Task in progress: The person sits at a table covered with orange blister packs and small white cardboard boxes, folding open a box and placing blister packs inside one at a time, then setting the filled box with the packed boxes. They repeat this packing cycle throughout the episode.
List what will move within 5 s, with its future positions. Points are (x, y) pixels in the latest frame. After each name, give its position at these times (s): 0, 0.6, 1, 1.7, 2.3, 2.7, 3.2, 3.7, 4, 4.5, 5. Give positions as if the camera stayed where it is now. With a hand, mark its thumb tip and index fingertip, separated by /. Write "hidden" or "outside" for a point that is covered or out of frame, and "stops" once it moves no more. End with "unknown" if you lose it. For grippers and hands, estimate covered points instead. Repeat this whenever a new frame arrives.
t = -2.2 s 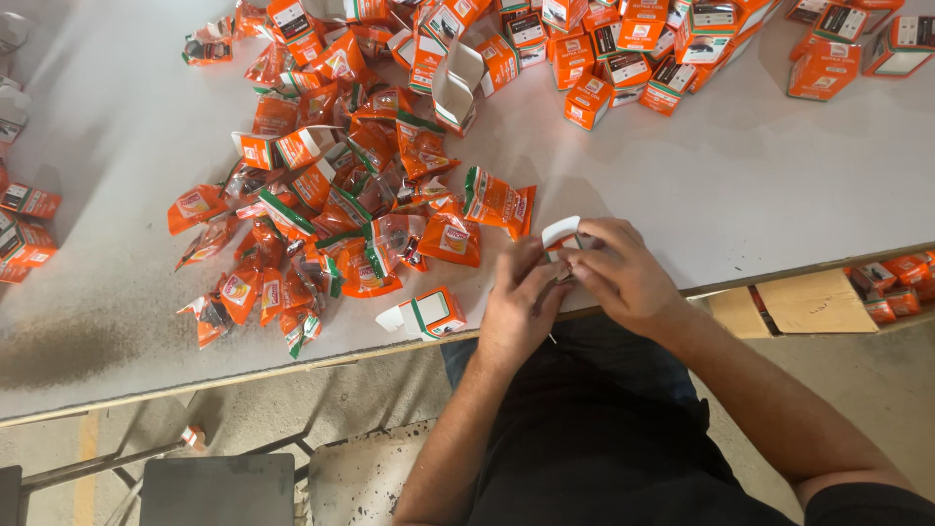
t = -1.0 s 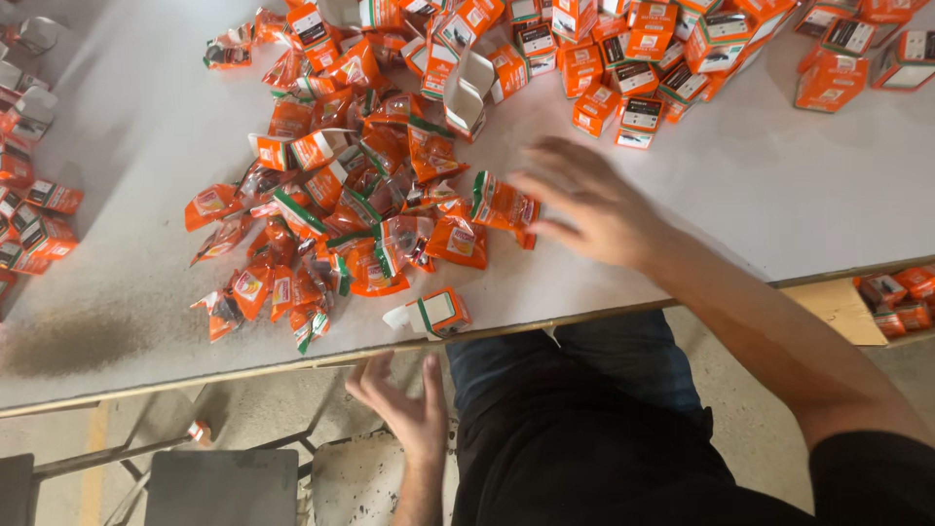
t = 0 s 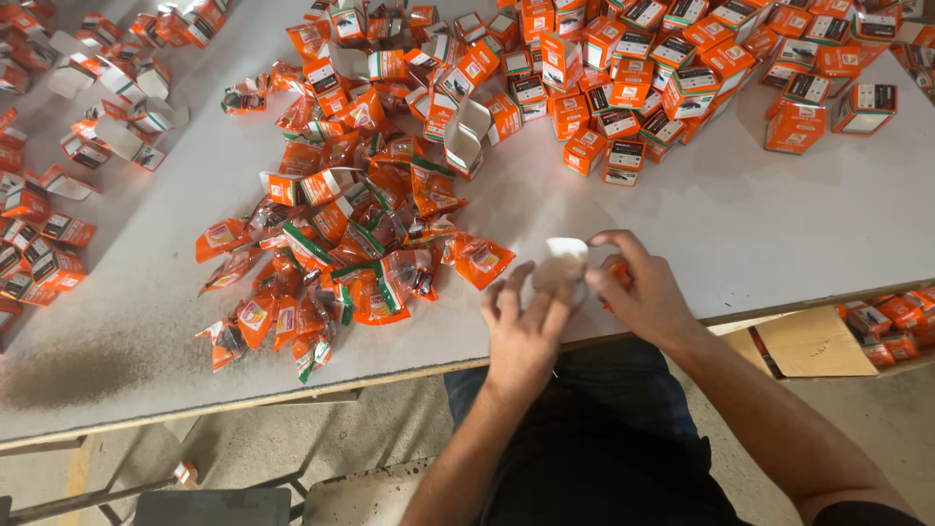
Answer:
small orange and white cardboard box: (561, 273) (574, 301) (579, 302) (565, 299) (567, 300) (572, 296) (578, 295) (571, 295) (575, 311) (571, 307) (668, 172)
orange plastic pack with green edge: (617, 273) (613, 297) (620, 285) (628, 296) (571, 305) (568, 300) hidden hidden hidden hidden hidden
left hand: (563, 315)/(563, 273) (564, 341)/(577, 318) (554, 338)/(565, 315) (562, 329)/(553, 284) (566, 327)/(560, 288) (572, 329)/(551, 299) (572, 330)/(577, 301) (574, 328)/(569, 307) (564, 326)/(543, 312) (574, 328)/(557, 306) (446, 301)/(440, 284)
right hand: (590, 270)/(592, 249) (584, 306)/(587, 285) (598, 291)/(595, 250) (629, 317)/(637, 267) (573, 308)/(565, 295) (578, 313)/(570, 295) (596, 314)/(586, 290) (579, 293)/(582, 277) (596, 313)/(565, 297) (582, 322)/(569, 297) (584, 243)/(583, 204)

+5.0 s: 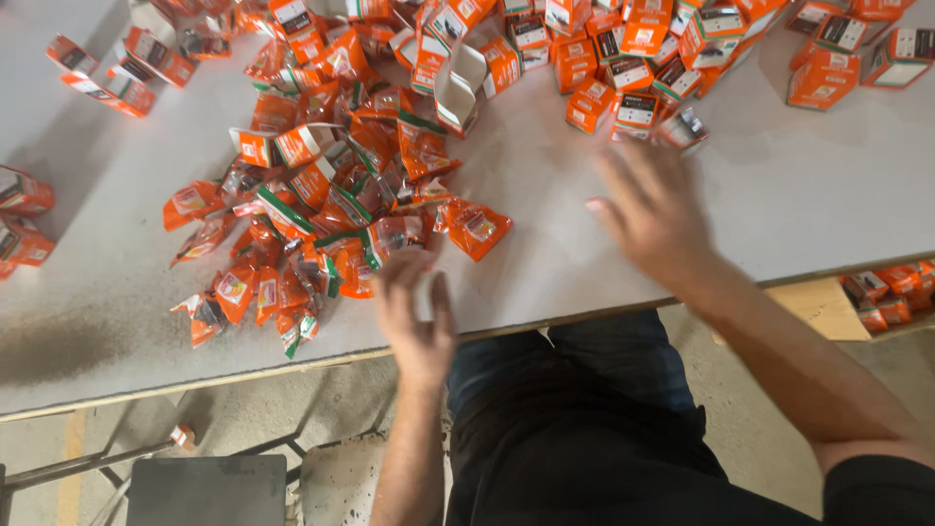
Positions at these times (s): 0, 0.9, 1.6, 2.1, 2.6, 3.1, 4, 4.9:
small orange and white cardboard box: (682, 130) (759, 99) stops
small orange and white cardboard box: (457, 91) (523, 271) (554, 287) (552, 270) (559, 269) (560, 270) (565, 283) (558, 278)
orange plastic pack with green edge: (476, 228) hidden hidden (604, 266) (565, 277) (560, 273) hidden hidden
left hand: (439, 271)/(432, 254) (525, 304)/(518, 274) (566, 309)/(543, 290) (559, 295)/(537, 251) (563, 299)/(552, 258) (558, 298)/(544, 275) (559, 303)/(544, 284) (552, 303)/(549, 281)
right hand: (587, 208)/(588, 165) (599, 279)/(577, 258) (570, 260)/(579, 244) (607, 285)/(617, 252) (574, 276)/(567, 259) (567, 288)/(564, 263) (576, 289)/(559, 267) (567, 295)/(558, 280)

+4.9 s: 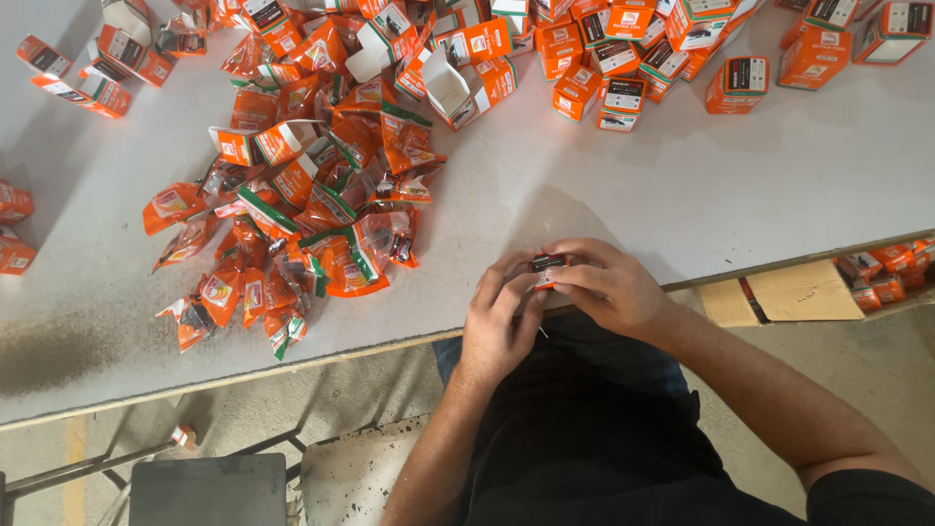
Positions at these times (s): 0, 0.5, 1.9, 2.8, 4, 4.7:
small orange and white cardboard box: (548, 270) (607, 221) (709, 83) stops
small orange and white cardboard box: (476, 89) (476, 89) (543, 248) (553, 266) (554, 262) (561, 266)
orange plastic pack with green edge: (405, 187) (405, 187) (605, 303) (608, 261) (564, 267) (565, 270)
left hand: (544, 296)/(540, 274) (489, 288)/(496, 252) (532, 274)/(537, 232) (562, 294)/(548, 247) (570, 293)/(553, 247) (564, 301)/(564, 278)
right hand: (559, 287)/(548, 273) (611, 241)/(598, 219) (573, 281)/(571, 253) (619, 274)/(620, 238) (575, 273)/(570, 253) (585, 276)/(592, 233)

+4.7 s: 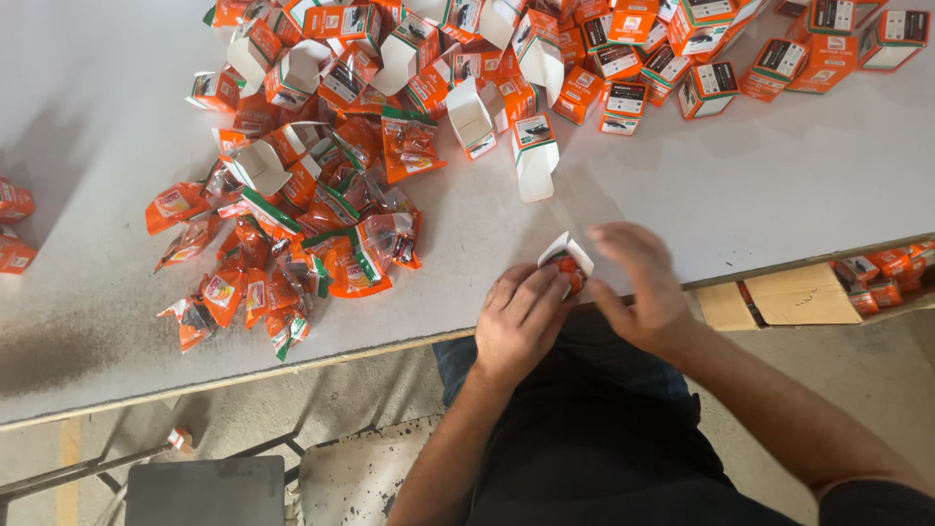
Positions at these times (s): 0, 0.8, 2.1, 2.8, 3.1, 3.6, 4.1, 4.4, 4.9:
small orange and white cardboard box: (564, 267) (560, 278) (671, 114) stops
small orange and white cardboard box: (470, 121) (470, 121) (378, 122) (511, 289) (558, 294) (553, 278) (541, 258) stops
orange plastic pack with green edge: (384, 243) (384, 243) hidden hidden (598, 280) (583, 266) (583, 255) (550, 261) (547, 267)
left hand: (566, 302)/(566, 279) (550, 297)/(531, 282) (392, 160)/(377, 143) (530, 316)/(511, 281) (534, 328)/(542, 307) (558, 303)/(534, 277) (552, 287)/(532, 236) (544, 292)/(538, 237) (549, 288)/(542, 232)
right hand: (587, 277)/(594, 235) (571, 301)/(562, 273) (448, 296)/(435, 281) (575, 273)/(549, 246) (571, 276)/(565, 243) (560, 278)/(569, 244) (589, 295)/(576, 263) (562, 308)/(533, 283) (562, 278)/(549, 251)

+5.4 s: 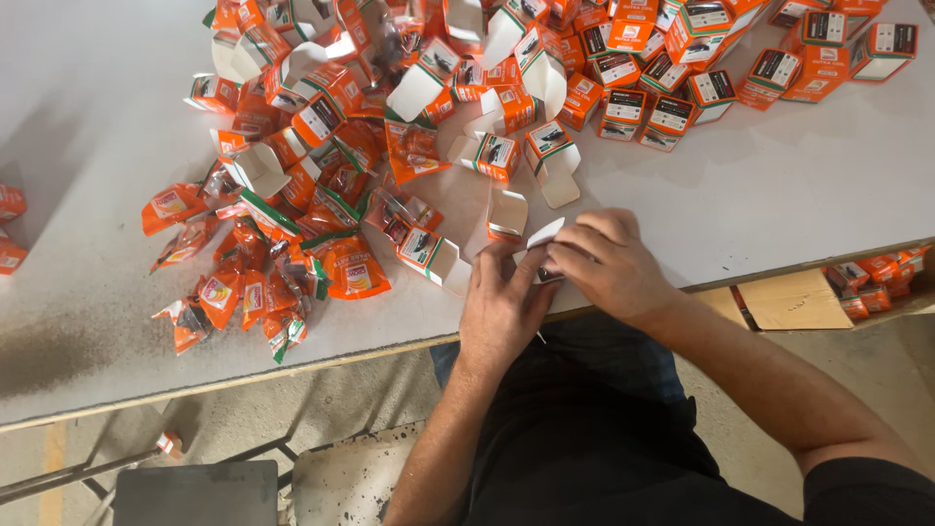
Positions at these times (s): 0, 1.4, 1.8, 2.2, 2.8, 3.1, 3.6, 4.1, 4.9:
small orange and white cardboard box: (545, 257) (555, 268) (555, 268) (551, 267) (657, 158) stops
small orange and white cardboard box: (428, 253) (428, 253) (428, 253) (428, 253) (428, 253) (428, 253) (455, 246) (535, 271) (542, 260)
orange plastic pack with green edge: (352, 269) (352, 269) (352, 269) (352, 269) (352, 269) (523, 327) (557, 292) (586, 263) (608, 271)
left hand: (551, 288)/(541, 245) (549, 295)/(539, 276) (551, 296)/(528, 269) (548, 298)/(549, 277) (350, 287)/(350, 266) (523, 335)/(517, 330) (445, 280)/(457, 237) (526, 291)/(509, 266) (539, 293)/(528, 241)
right hand: (554, 273)/(551, 250) (561, 277)/(556, 234) (560, 288)/(554, 270) (566, 291)/(555, 275) (642, 223)/(642, 194) (528, 331)/(515, 277) (581, 263)/(568, 253) (561, 261)/(563, 249) (603, 289)/(620, 255)

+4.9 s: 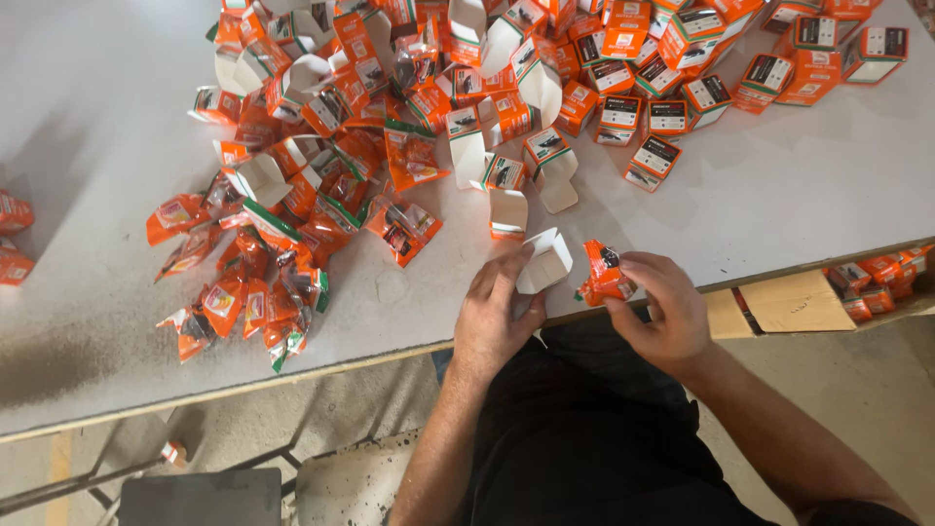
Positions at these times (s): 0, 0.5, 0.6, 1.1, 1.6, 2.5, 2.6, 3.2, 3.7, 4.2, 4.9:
small orange and white cardboard box: (541, 264) (540, 266) (542, 262) (544, 258) (550, 258) (551, 270) (550, 272) (556, 276) (562, 276) (564, 285) (615, 163)
small orange and white cardboard box: (507, 215) (507, 215) (507, 215) (507, 215) (507, 215) (507, 215) (507, 215) (507, 215) (507, 215) (507, 215) (532, 221)
orange plastic pack with green edge: (605, 275) (550, 270) (544, 268) (543, 265) (558, 264) hidden hidden hidden hidden hidden hidden
orange and clear plastic pack: (403, 226) (403, 226) (403, 226) (403, 226) (403, 226) (403, 226) (403, 226) (403, 226) (403, 226) (403, 226) (481, 296)
left hand: (538, 297)/(526, 246) (541, 297)/(533, 256) (543, 297)/(531, 248) (542, 296)/(518, 262) (546, 292)/(550, 263) (547, 291)/(523, 266) (552, 291)/(524, 263) (549, 295)/(544, 278) (549, 297)/(544, 285) (552, 320)/(550, 301) (488, 301)/(477, 273)
right hand: (601, 293)/(617, 259) (558, 284)/(549, 261) (570, 275)/(551, 250) (558, 289)/(542, 254) (567, 284)/(567, 238) (558, 289)/(546, 263) (559, 287)/(545, 264) (567, 293)/(559, 271) (567, 296)/(560, 282) (572, 300)/(568, 292) (487, 332)/(477, 265)

